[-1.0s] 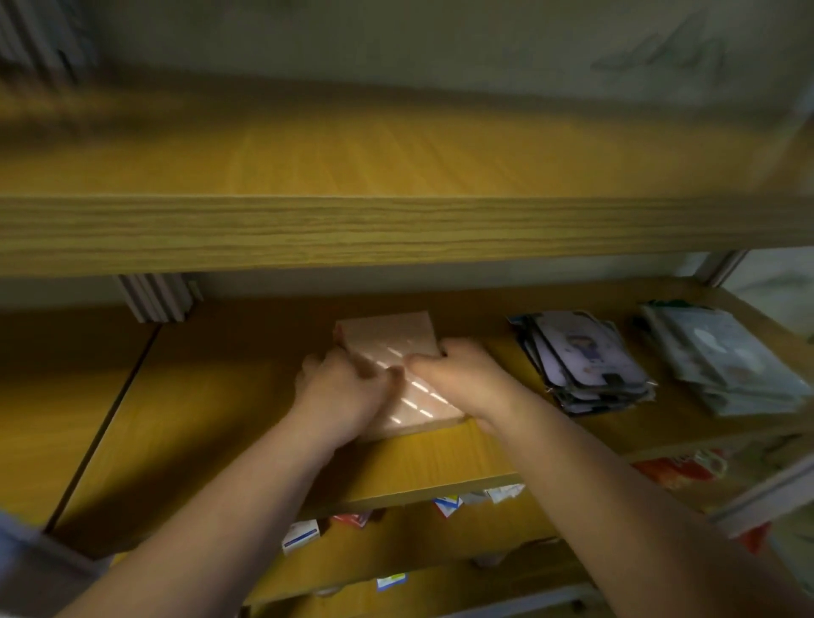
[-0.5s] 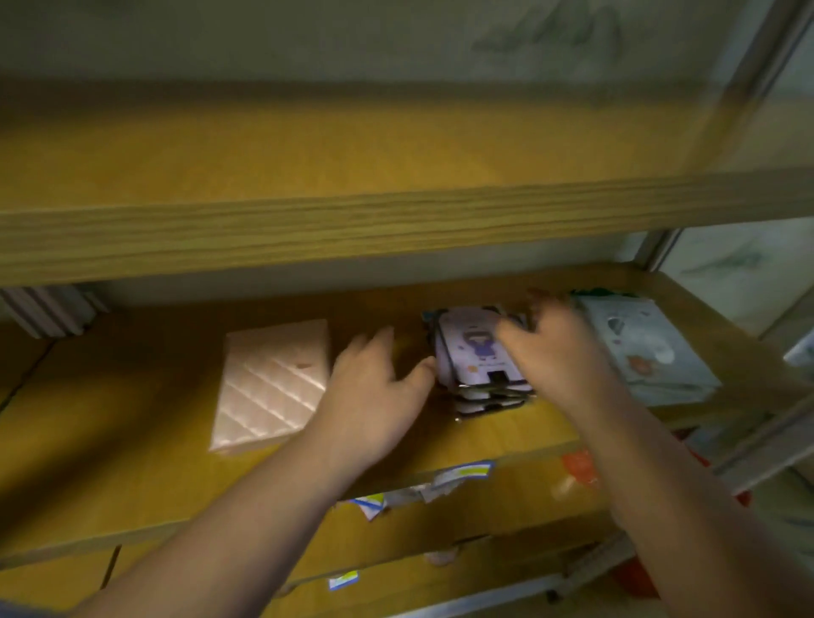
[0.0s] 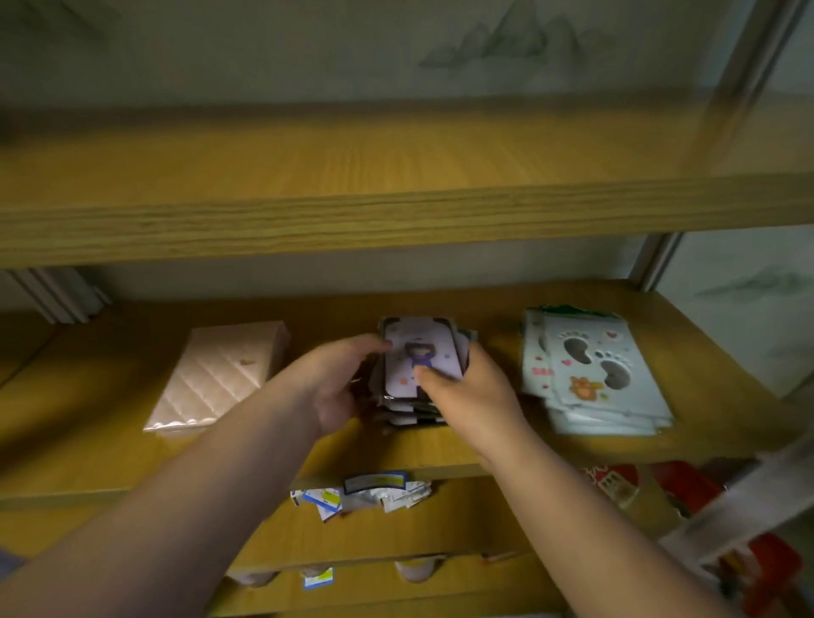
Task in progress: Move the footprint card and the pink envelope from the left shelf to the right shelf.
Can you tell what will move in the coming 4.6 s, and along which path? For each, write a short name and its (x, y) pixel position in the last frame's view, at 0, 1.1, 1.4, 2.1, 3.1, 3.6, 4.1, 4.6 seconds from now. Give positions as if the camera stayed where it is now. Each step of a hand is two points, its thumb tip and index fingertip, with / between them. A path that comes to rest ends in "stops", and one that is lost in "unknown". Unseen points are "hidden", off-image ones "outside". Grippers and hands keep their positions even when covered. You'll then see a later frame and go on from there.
stack of purple cartoon cards: (422, 363) (403, 344) (394, 356) (387, 361) stops
stack of footprint cards: (594, 368) (594, 368) (594, 368) (589, 370) (652, 318) (654, 343) (614, 328) (593, 347)
left hand: (391, 348)/(395, 355) (399, 374)/(386, 340) (397, 361)/(380, 351) (588, 363)/(578, 364) (660, 336)/(607, 297) (651, 383)/(611, 322) (638, 347)/(597, 343) (613, 324)/(533, 322)
right hand: (419, 370)/(428, 342) (393, 358)/(405, 331) (374, 345)/(396, 348) (616, 365)/(646, 353) (667, 332)/(678, 294) (680, 366)/(705, 314) (634, 338)/(628, 315) (617, 338)/(615, 349)

